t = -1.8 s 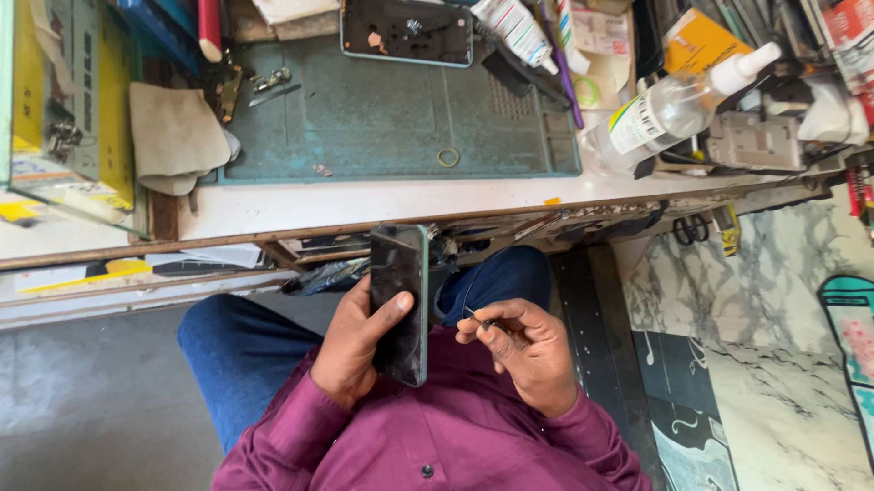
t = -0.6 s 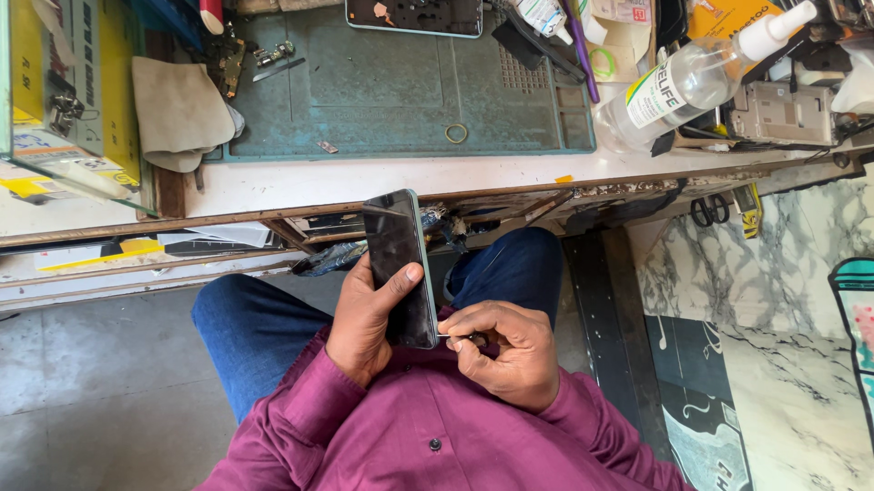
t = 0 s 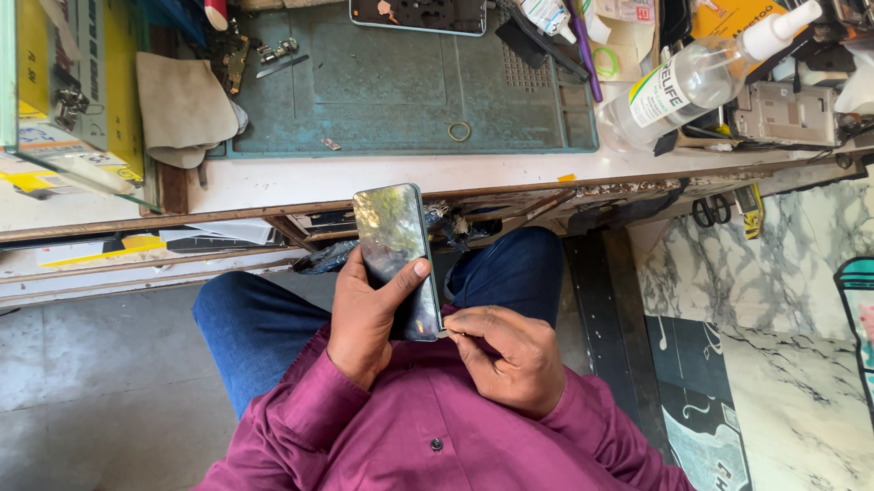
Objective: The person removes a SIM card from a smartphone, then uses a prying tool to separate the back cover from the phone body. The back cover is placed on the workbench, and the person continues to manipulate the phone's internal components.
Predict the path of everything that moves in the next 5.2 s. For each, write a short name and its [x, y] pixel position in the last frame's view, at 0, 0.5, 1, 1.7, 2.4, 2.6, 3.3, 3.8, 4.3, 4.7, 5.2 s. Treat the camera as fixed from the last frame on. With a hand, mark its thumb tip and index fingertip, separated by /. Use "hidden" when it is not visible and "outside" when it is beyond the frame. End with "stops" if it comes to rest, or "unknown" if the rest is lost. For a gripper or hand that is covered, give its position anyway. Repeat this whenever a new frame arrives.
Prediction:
mint green smartphone: [397, 262] [376, 254] [394, 253] [402, 253] [396, 252] [393, 252] [385, 258] [374, 258] [374, 257] [373, 258] [378, 264]
thin metal tweezers: [462, 334] [561, 274] hidden hidden hidden hidden hidden hidden hidden hidden hidden
small SIM tray with card: hidden hidden hidden hidden [446, 297] [446, 298] [456, 301] [466, 327] [474, 323] [512, 238] [544, 99]
left hand: [423, 265]/[406, 241] [401, 256]/[384, 234] [423, 262]/[400, 234] [435, 275]/[396, 233] [427, 273]/[393, 234] [423, 271]/[391, 233] [422, 284]/[383, 230] [410, 284]/[377, 232] [406, 280]/[374, 227] [404, 281]/[372, 227] [408, 286]/[377, 232]
right hand: [452, 332]/[453, 317] [600, 260]/[596, 257] [526, 295]/[515, 284] [449, 297]/[451, 287] [454, 300]/[448, 293] [455, 302]/[448, 292] [458, 307]/[451, 298] [466, 330]/[473, 323] [474, 323]/[486, 319] [519, 248]/[521, 238] [549, 96]/[551, 98]

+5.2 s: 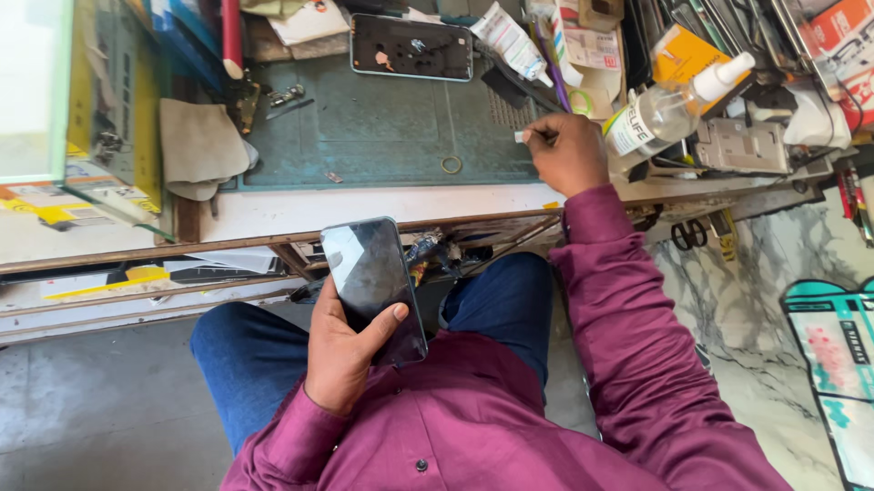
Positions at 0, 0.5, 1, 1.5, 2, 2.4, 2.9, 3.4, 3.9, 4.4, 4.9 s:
mint green smartphone: [374, 289] [375, 290] [371, 293] [367, 293] [381, 310] [401, 346] [401, 340] [405, 341] stops
small yellowish rubber band: [451, 164] [451, 164] [451, 164] [455, 165] [497, 86] stops
left hand: [403, 309]/[373, 259] [404, 309]/[378, 263] [399, 309]/[375, 266] [394, 308]/[371, 268] [378, 300]/[375, 265] [392, 299]/[446, 343] [377, 289]/[459, 354] [380, 288]/[455, 347] [399, 302]/[454, 331] [412, 310]/[452, 330] [404, 311]/[449, 331]
right hand: [526, 134]/[528, 135] [519, 129]/[526, 132] [511, 127]/[514, 124] [458, 161]/[468, 157] [493, 179]/[484, 176] [424, 308]/[417, 266] [427, 293]/[421, 266] [424, 293]/[417, 269] [444, 295]/[434, 267] [453, 297]/[439, 267] [458, 289]/[442, 265]

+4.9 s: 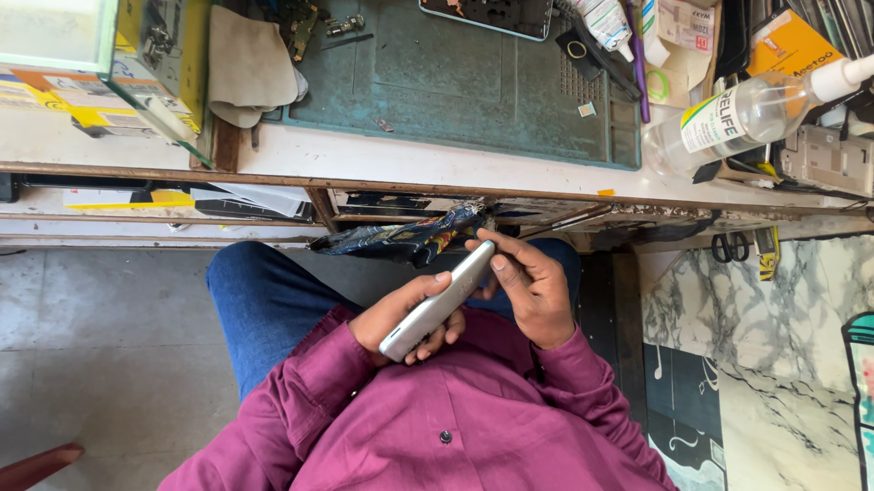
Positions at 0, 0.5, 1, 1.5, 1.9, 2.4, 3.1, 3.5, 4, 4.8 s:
mint green smartphone: [438, 301] [443, 309] [406, 297] [387, 289] [376, 291] [379, 292] [379, 295] [383, 297] [401, 295] [417, 309]
thin black prying card: [579, 55] [579, 55] [579, 55] [579, 55] [579, 55] [579, 55] [583, 55] [624, 17] [552, 206] [518, 262]
left hand: [440, 272]/[478, 301] [434, 267]/[480, 295] [395, 275]/[443, 266] [371, 269]/[419, 256] [362, 267]/[411, 260] [365, 269]/[415, 259] [362, 272]/[416, 269] [366, 272]/[422, 267] [357, 258]/[440, 252] [378, 284]/[454, 300]
right hand: [498, 260]/[484, 232] [495, 279]/[491, 262] [464, 206]/[470, 173] [538, 158]/[547, 150] [549, 162]/[559, 157] [578, 82]/[599, 54] [581, 73]/[604, 57] [642, 14]/outside [543, 219]/[535, 213] [494, 269]/[503, 254]

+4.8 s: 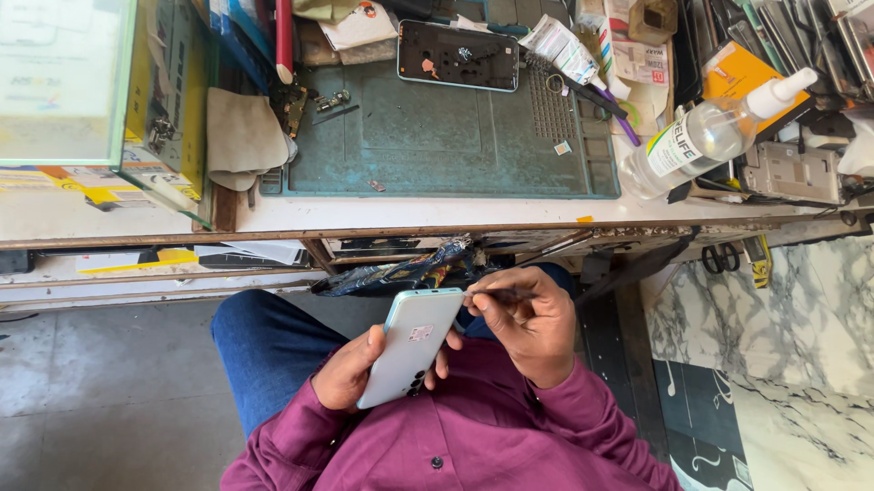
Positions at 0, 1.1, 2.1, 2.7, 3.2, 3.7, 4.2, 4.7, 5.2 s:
mint green smartphone: [411, 345] [425, 349] [466, 191] [494, 170] [485, 177] [443, 139] [428, 140] stops
thin black prying card: [503, 293] [496, 305] [542, 152] [577, 145] [569, 151] [537, 91] [485, 104] [472, 117] [470, 119]
left hand: [372, 323]/[447, 333] [418, 315]/[462, 353] [431, 154]/[449, 165] [367, 177]/[374, 173] [348, 126]/[348, 110] [413, 129]/[408, 110] [402, 138]/[390, 114] stops
right hand: [482, 301]/[489, 286] [480, 303]/[485, 289] [524, 171]/[520, 161] [546, 157]/[546, 151] [538, 161]/[540, 152] [509, 117]/[513, 103] [482, 136]/[485, 120] stops

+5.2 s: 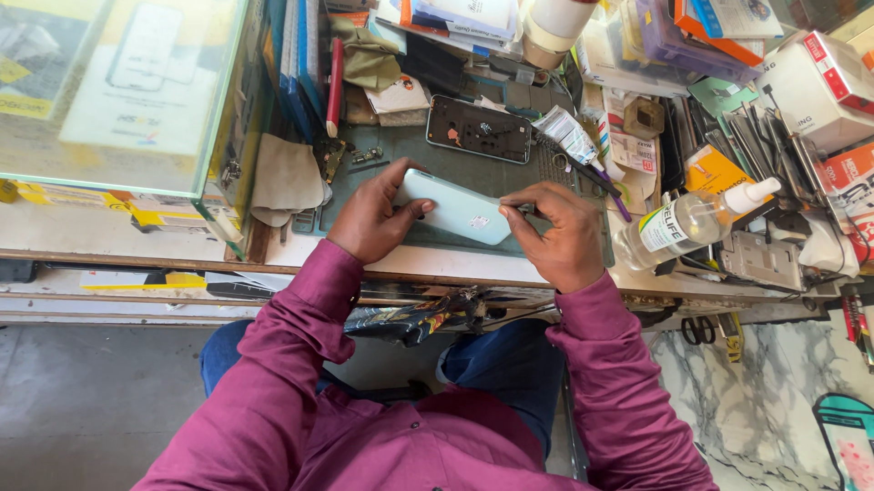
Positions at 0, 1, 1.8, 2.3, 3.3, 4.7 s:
thin black prying card: [519, 206] [516, 201] [522, 204] [511, 198] [492, 191] [479, 174]
right hand: [506, 211]/[509, 201] [502, 203]/[503, 196] [504, 207]/[505, 197] [502, 203]/[501, 194] [482, 194]/[480, 186] [459, 177]/[462, 171]

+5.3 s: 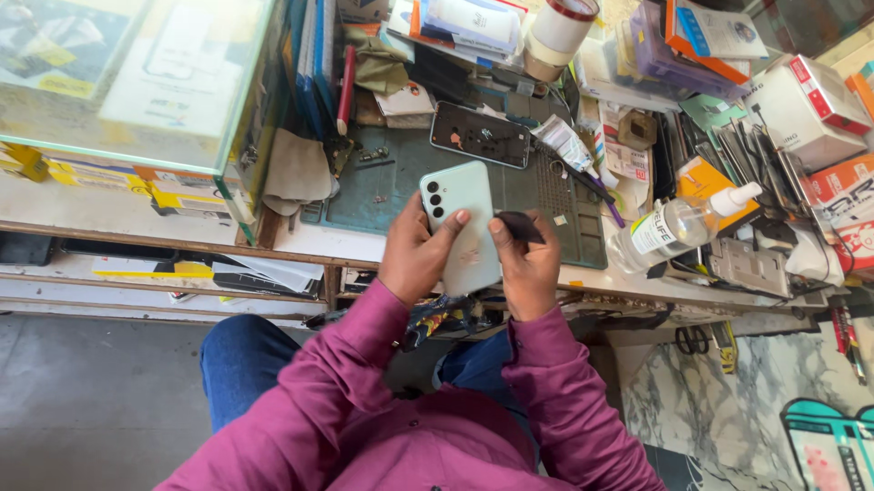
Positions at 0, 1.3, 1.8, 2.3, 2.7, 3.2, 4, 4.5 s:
mint green smartphone: [460, 228] [469, 204] stops
thin black prying card: [519, 226] [543, 206] [541, 209] [539, 199] [533, 191] [534, 179] [521, 187] [530, 182]
left hand: [468, 212]/[459, 194] [474, 216]/[495, 189] [475, 215]/[495, 184] [474, 217]/[488, 187] [476, 218]/[490, 190] [473, 221]/[479, 192] stops
right hand: [494, 224]/[500, 222] [519, 206]/[523, 199] [516, 204]/[521, 199] [518, 199]/[519, 193] [517, 197]/[518, 189] [521, 194]/[528, 184] [509, 193]/[506, 183] [513, 194]/[517, 183]

